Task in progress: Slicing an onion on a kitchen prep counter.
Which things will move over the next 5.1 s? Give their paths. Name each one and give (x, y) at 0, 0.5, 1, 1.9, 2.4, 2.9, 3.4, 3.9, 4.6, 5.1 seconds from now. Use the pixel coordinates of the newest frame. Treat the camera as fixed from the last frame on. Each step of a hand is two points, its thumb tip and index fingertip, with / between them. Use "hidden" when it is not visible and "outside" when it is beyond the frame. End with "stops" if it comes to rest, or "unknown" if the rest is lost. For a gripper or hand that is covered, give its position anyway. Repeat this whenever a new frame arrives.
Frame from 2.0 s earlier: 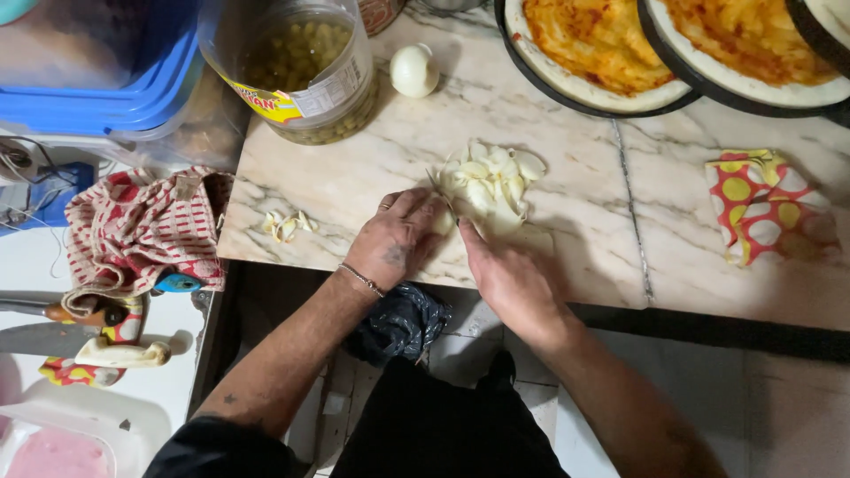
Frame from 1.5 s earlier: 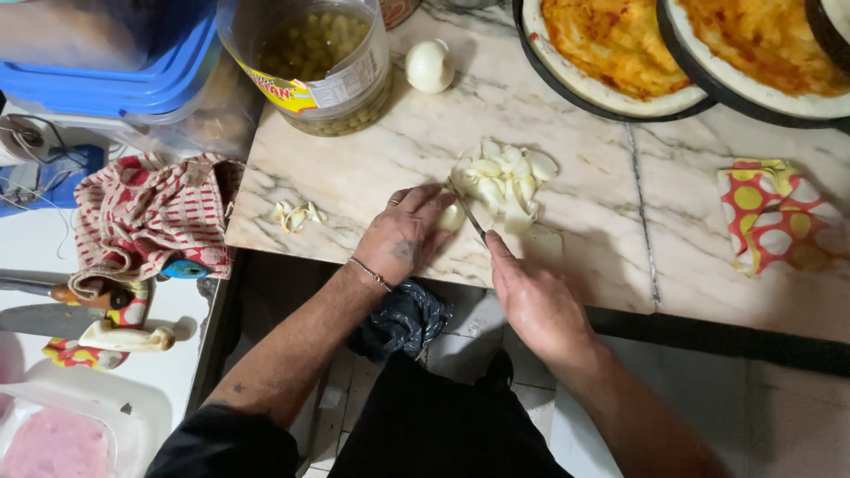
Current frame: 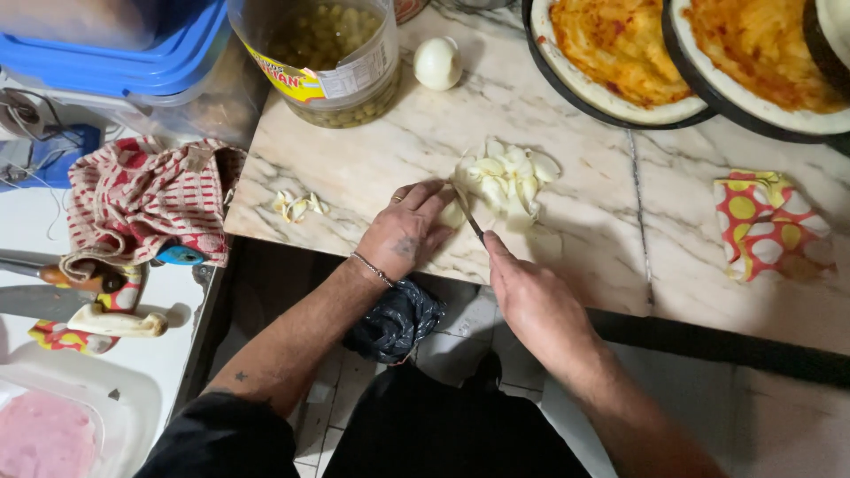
small black-handled knife: (473, 223) (483, 250) (469, 211) (476, 241) (475, 220) (475, 222) (470, 249) (476, 223) (484, 258) (472, 225)
right hand: (493, 271)/(494, 234) (501, 290)/(496, 257) (482, 251)/(480, 223) (485, 271)/(482, 242) (492, 260)/(491, 230) (496, 262)/(496, 230) (489, 284)/(485, 252) (491, 267)/(490, 234) (502, 305)/(495, 269) (494, 270)/(492, 234)

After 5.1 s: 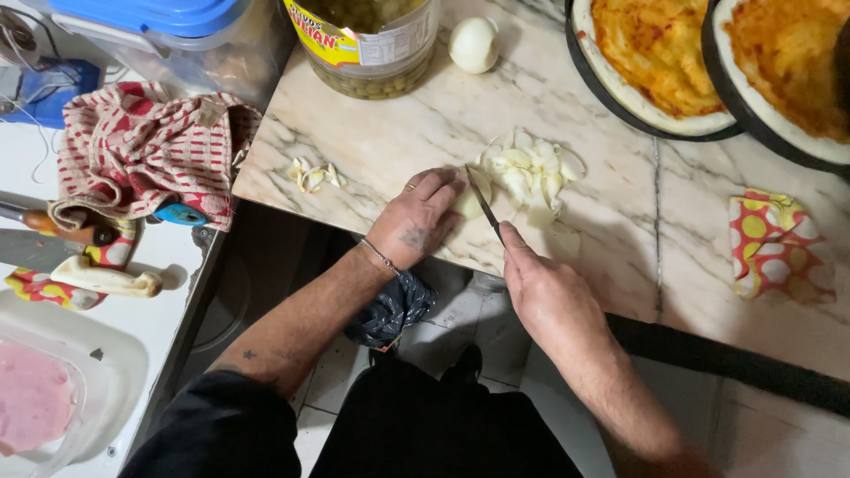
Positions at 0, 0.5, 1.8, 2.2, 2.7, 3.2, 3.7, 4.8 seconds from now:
small black-handled knife: (489, 215) (476, 197) (478, 228) (488, 217) (474, 201) (471, 206) (487, 213) (497, 238)
right hand: (508, 262)/(508, 226) (495, 247)/(490, 213) (494, 269)/(492, 235) (509, 271)/(510, 230) (492, 248)/(490, 206) (490, 258)/(487, 225) (504, 263)/(504, 224) (505, 291)/(504, 251)

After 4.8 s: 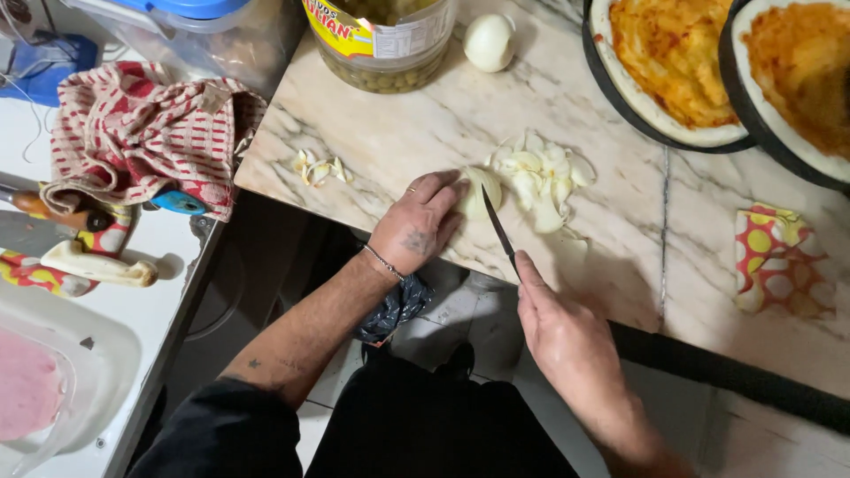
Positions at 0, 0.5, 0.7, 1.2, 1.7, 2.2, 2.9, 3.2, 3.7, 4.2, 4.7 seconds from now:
small black-handled knife: (505, 240) (476, 199) (482, 217) (494, 244) (476, 199) (467, 197) (486, 217) (470, 198) (472, 203) (478, 220) (472, 227)
right hand: (512, 295)/(512, 255) (493, 250)/(492, 211) (488, 252)/(487, 212) (503, 296)/(502, 254) (491, 250)/(491, 210) (482, 254)/(482, 213) (499, 266)/(499, 227) (485, 249)/(484, 209) (478, 250)/(478, 210) (490, 260)/(490, 225) (485, 274)/(486, 234)

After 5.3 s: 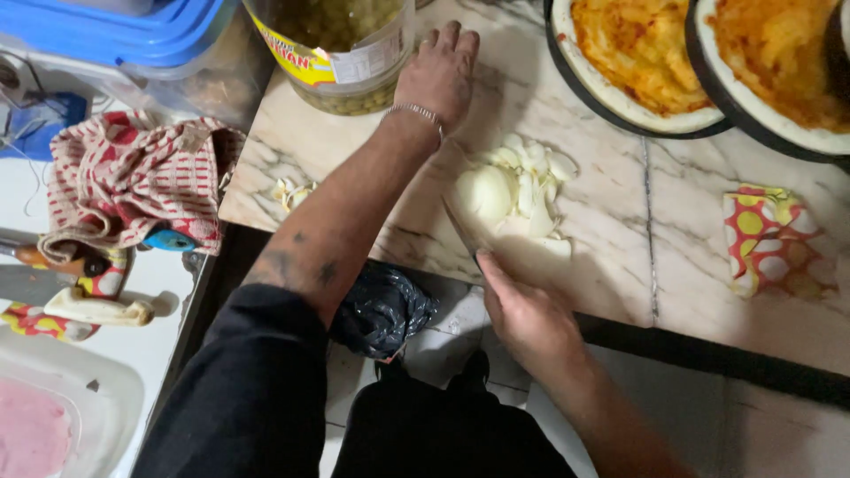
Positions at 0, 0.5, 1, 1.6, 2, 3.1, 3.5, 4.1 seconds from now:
small black-handled knife: (467, 239) (502, 214) (472, 230) (495, 209) (469, 207) (452, 194) (454, 216) (499, 231)
peeled onion half: (483, 195) (508, 182) stops
peeled white onion: (445, 56) (444, 126) (416, 200) (433, 192) (423, 195) (433, 188) (433, 181) (462, 176)
left hand: (461, 76)/(470, 47) (458, 155)/(437, 91) (424, 231)/(411, 170) (451, 219)/(431, 156) (434, 219)/(418, 166) (437, 213)/(426, 169) (436, 218)/(433, 169) (395, 163)/(376, 128)
right hand: (497, 289)/(495, 254) (517, 255)/(518, 222) (493, 266)/(493, 232) (509, 242)/(513, 209) (492, 254)/(493, 218) (471, 228)/(458, 196) (473, 254)/(462, 224) (504, 288)/(499, 249)

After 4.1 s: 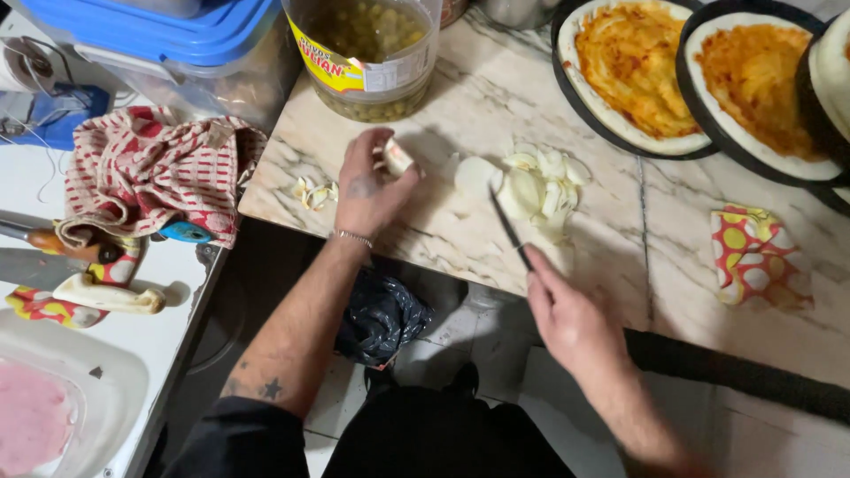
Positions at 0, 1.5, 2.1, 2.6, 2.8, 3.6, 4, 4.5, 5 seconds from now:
small black-handled knife: (511, 234) (501, 220) (482, 222) (470, 197) (481, 236) (489, 236) (464, 204) (476, 218) (492, 240)
peeled white onion: (477, 181) (462, 198) stops
left hand: (415, 165)/(397, 132) (458, 229)/(469, 191) (453, 223)/(466, 191) (451, 227)/(467, 194) (451, 227)/(459, 194) stops
right hand: (515, 288)/(510, 251) (511, 257)/(516, 226) (496, 272)/(495, 231) (486, 255)/(488, 217) (501, 281)/(496, 241) (507, 294)/(500, 254) (486, 256)/(483, 223) (490, 259)/(485, 222) (508, 290)/(501, 252)

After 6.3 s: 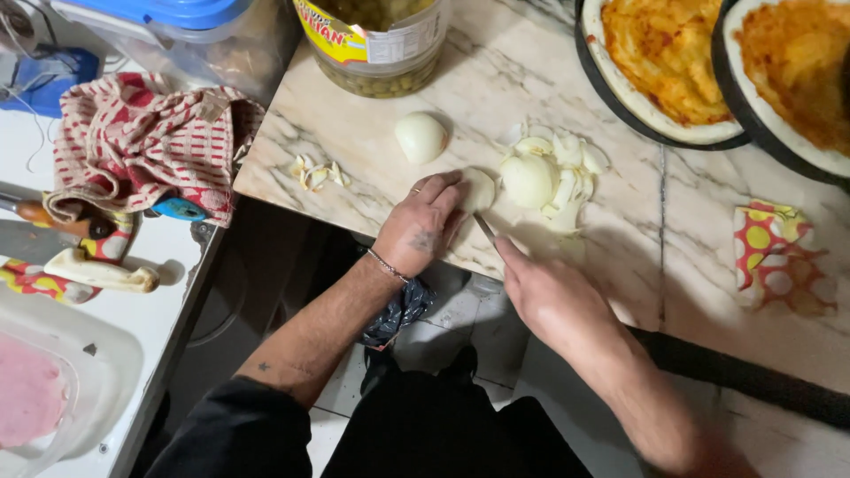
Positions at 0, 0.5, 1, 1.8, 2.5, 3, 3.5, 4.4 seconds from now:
small black-handled knife: (487, 232) (479, 203) (496, 225) (485, 220) (483, 225) (472, 230) (492, 241) (480, 248)
right hand: (504, 266)/(497, 234) (499, 251)/(495, 217) (518, 276)/(517, 238) (497, 271)/(499, 232) (497, 275)/(499, 234) (484, 272)/(484, 229) (507, 290)/(507, 249) (492, 290)/(493, 253)

